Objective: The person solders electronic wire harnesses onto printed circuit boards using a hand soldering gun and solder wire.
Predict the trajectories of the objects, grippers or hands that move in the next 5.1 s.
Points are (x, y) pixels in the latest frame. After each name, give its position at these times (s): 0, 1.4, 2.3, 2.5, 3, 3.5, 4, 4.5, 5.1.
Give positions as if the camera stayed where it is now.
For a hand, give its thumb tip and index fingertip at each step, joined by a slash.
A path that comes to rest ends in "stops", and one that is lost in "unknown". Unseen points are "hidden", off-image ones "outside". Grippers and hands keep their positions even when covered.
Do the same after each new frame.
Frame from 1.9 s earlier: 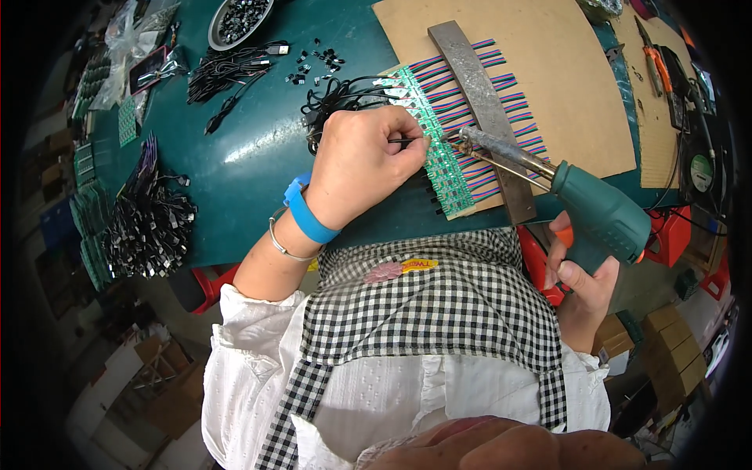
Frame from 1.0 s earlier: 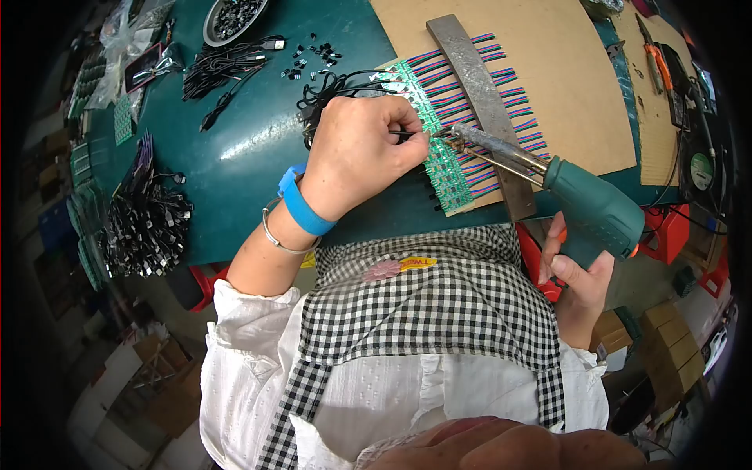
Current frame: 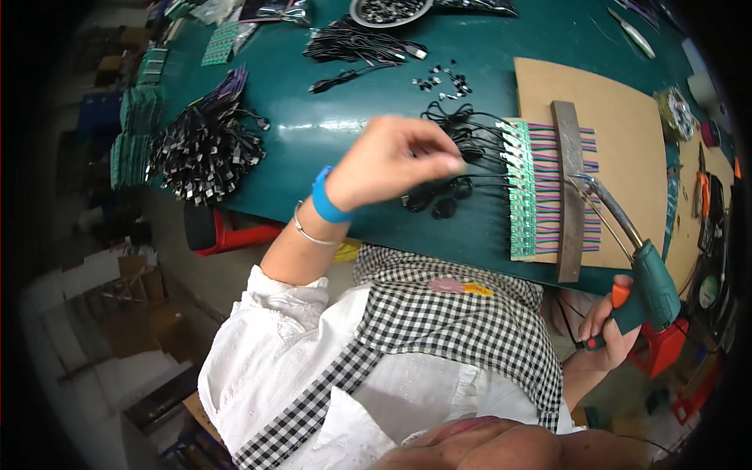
green soldering gun: (649, 270) (604, 209) (629, 235) (641, 258) (615, 285) (615, 281) (624, 288) (616, 287) (628, 285)
black USB cable: (342, 79) (471, 214) (484, 190) (487, 180) (492, 181) (494, 180) (490, 182) (493, 188) (495, 191)
left hand: (451, 157)/(450, 152) (511, 227)/(502, 226) (509, 206)/(502, 204) (510, 189)/(499, 189) (512, 188)/(500, 187) (512, 186)/(501, 186) (510, 191)/(501, 188) (513, 196)/(506, 194) (513, 198)/(506, 197)
right hand: (615, 323)/(622, 271) (540, 267)/(573, 210) (564, 282)/(602, 235) (578, 304)/(614, 258) (573, 330)/(599, 286) (578, 322)/(597, 291) (583, 331)/(606, 285) (575, 332)/(599, 289) (592, 326)/(609, 284)

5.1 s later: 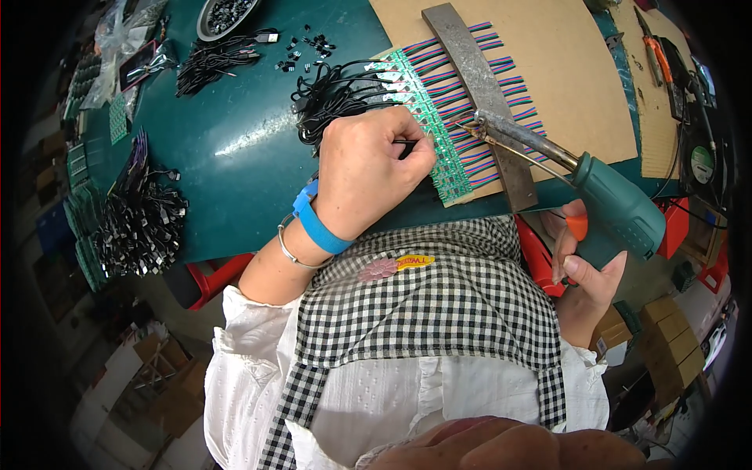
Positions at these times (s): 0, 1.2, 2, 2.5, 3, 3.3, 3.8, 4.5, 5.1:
green soldering gun: (604, 193) (628, 172) (575, 125) (587, 134) (616, 181) (607, 211) (582, 208) (595, 212) (589, 215)
black USB cable: (404, 142) (344, 175) hidden hidden hidden hidden hidden hidden hidden
black USB cable: hidden (183, 88) (348, 178) (343, 181) (400, 151) (403, 143) (400, 139) (406, 145) (408, 146)
left hand: (422, 143)/(413, 145) (156, 82)/(155, 76) (478, 206)/(483, 211) (474, 201)/(476, 199) (427, 148)/(419, 148) (422, 141)/(415, 138) (418, 147)/(413, 143) (420, 143)/(413, 140) (423, 144)/(416, 141)
right hand: (573, 256)/(580, 198) (590, 243)/(592, 174) (490, 210)/(524, 138) (500, 197)/(524, 174) (552, 232)/(580, 174) (565, 269)/(585, 207) (548, 266)/(565, 215) (559, 271)/(576, 211) (554, 272)/(568, 223)

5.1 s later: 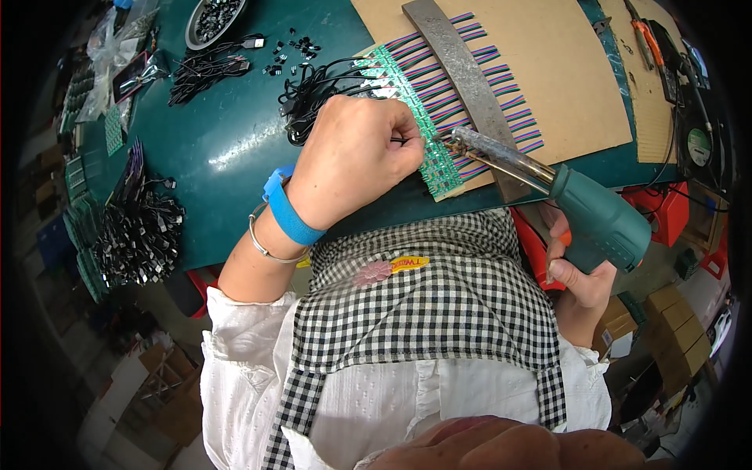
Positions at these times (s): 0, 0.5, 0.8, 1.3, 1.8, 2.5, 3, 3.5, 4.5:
green soldering gun: (587, 203) (601, 197) (589, 201) (620, 183) (697, 85) (701, 110) (649, 112) (644, 110) (543, 154)
black USB cable: (398, 141) (400, 141) (400, 141) (399, 139) (392, 148) (340, 171) (340, 171) (340, 171) hidden
black USB cable: hidden hidden hidden hidden hidden hidden (217, 65) (185, 85) (320, 178)
left hand: (413, 138)/(405, 135) (412, 137)/(407, 136) (412, 139)/(408, 138) (413, 135)/(407, 132) (410, 153)/(402, 144) (216, 84)/(212, 79) (208, 71)/(208, 61) (140, 79)/(143, 74) (448, 199)/(442, 195)
right hand: (553, 264)/(566, 213) (562, 261)/(574, 204) (555, 265)/(570, 207) (580, 250)/(585, 186) (661, 90)/(659, 62) (646, 159)/(665, 111) (603, 177)/(617, 126) (595, 181)/(607, 122) (486, 187)/(502, 148)

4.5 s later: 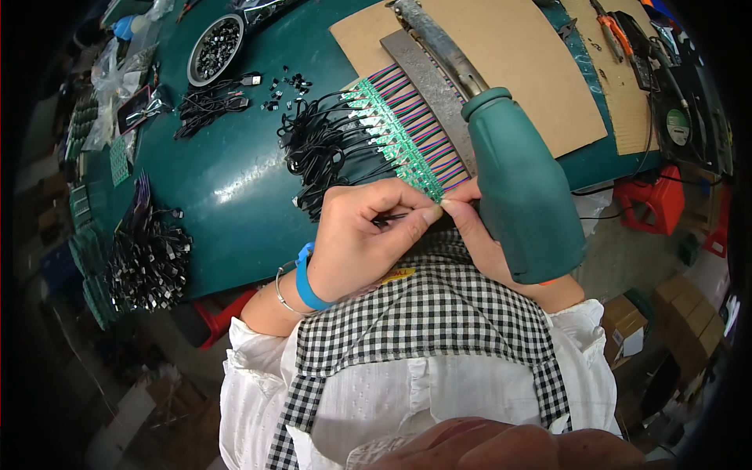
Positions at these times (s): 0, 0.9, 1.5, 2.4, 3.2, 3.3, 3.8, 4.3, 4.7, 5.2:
green soldering gun: (513, 159) (570, 204) (587, 196) (569, 210) (603, 182) (607, 180) (604, 167) (605, 161) (546, 119) (543, 122)
black USB cable: (317, 202) (388, 168) (390, 168) (394, 172) (391, 172) (362, 176) (365, 193) (365, 193) hidden hidden
black USB cable: hidden hidden hidden hidden hidden hidden hidden (195, 113) (306, 183) (417, 219)
left hand: (430, 210)/(424, 207) (399, 166)/(393, 166) (400, 167)/(391, 165) (402, 174)/(395, 171) (397, 176)/(387, 167) (375, 184)/(366, 173) (220, 121)/(216, 120) (164, 102)/(167, 99) (342, 162)/(344, 160) (457, 215)/(457, 205)
right hand: (465, 197)/(474, 158) (545, 267)/(554, 213) (563, 256)/(567, 202) (549, 270)/(556, 217) (577, 250)/(573, 189) (578, 250)/(573, 186) (579, 238)/(575, 177) (578, 236)/(575, 173) (502, 206)/(509, 138) (467, 199)/(497, 137)

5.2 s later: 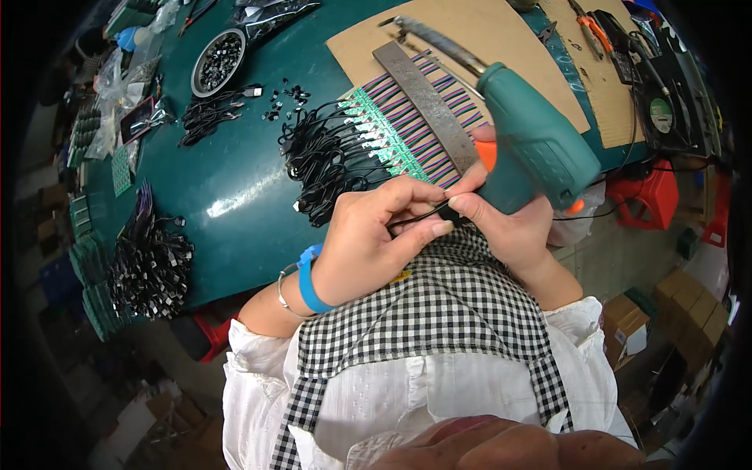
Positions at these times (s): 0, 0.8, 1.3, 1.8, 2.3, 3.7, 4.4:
green soldering gun: (523, 120) (521, 126) (572, 179) (564, 210) (573, 202) (567, 213) (568, 207)
black USB cable: (405, 220) (391, 211) (387, 178) (388, 178) (390, 176) (396, 191) (397, 190)
left hand: (444, 214)/(443, 205) (425, 208)/(427, 205) (402, 178)/(391, 175) (394, 178)/(392, 177) (395, 178)/(392, 175) (403, 185)/(396, 185) (404, 183)/(396, 184)
right hand: (453, 199)/(479, 138) (461, 205)/(484, 143) (534, 241)/(543, 181) (542, 275)/(544, 220) (551, 262)/(552, 211) (549, 269)/(553, 217) (556, 261)/(556, 211)

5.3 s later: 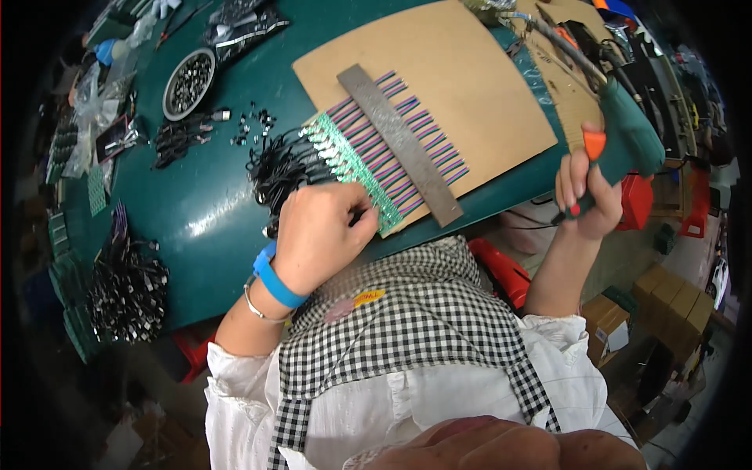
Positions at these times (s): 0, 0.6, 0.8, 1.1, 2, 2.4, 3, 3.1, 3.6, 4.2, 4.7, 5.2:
green soldering gun: (623, 114) (617, 57) (609, 71) (560, 98) (559, 118) (535, 134) (454, 144) (456, 142) (488, 147) (505, 142) (474, 146) (540, 181)
black USB cable: (355, 214) (319, 236) (319, 236) (319, 236) (319, 236) (319, 236) hidden hidden hidden hidden hidden hidden
black USB cable: hidden hidden hidden (208, 118) (210, 218) (203, 181) (283, 223) (281, 240) (303, 243) (359, 230) (364, 233) (355, 215)
left hand: (369, 213)/(363, 209) (258, 190)/(255, 182) (189, 165)/(188, 161) (211, 119)/(211, 110) (200, 184)/(193, 187) (220, 174)/(203, 179) (364, 233)/(365, 227) (400, 239)/(400, 230) (416, 226)/(416, 209) (402, 221)/(405, 216) (402, 229)/(403, 225) (375, 213)/(368, 213)
right hand: (604, 169)/(582, 115) (585, 94)/(589, 67) (577, 132)/(584, 90) (535, 167)/(549, 115) (529, 184)/(539, 134) (507, 201)/(520, 144) (433, 225)/(434, 159) (425, 230)/(434, 158) (436, 209)/(460, 154) (433, 205)/(457, 153) (432, 218)/(440, 194) (504, 244)/(512, 187)

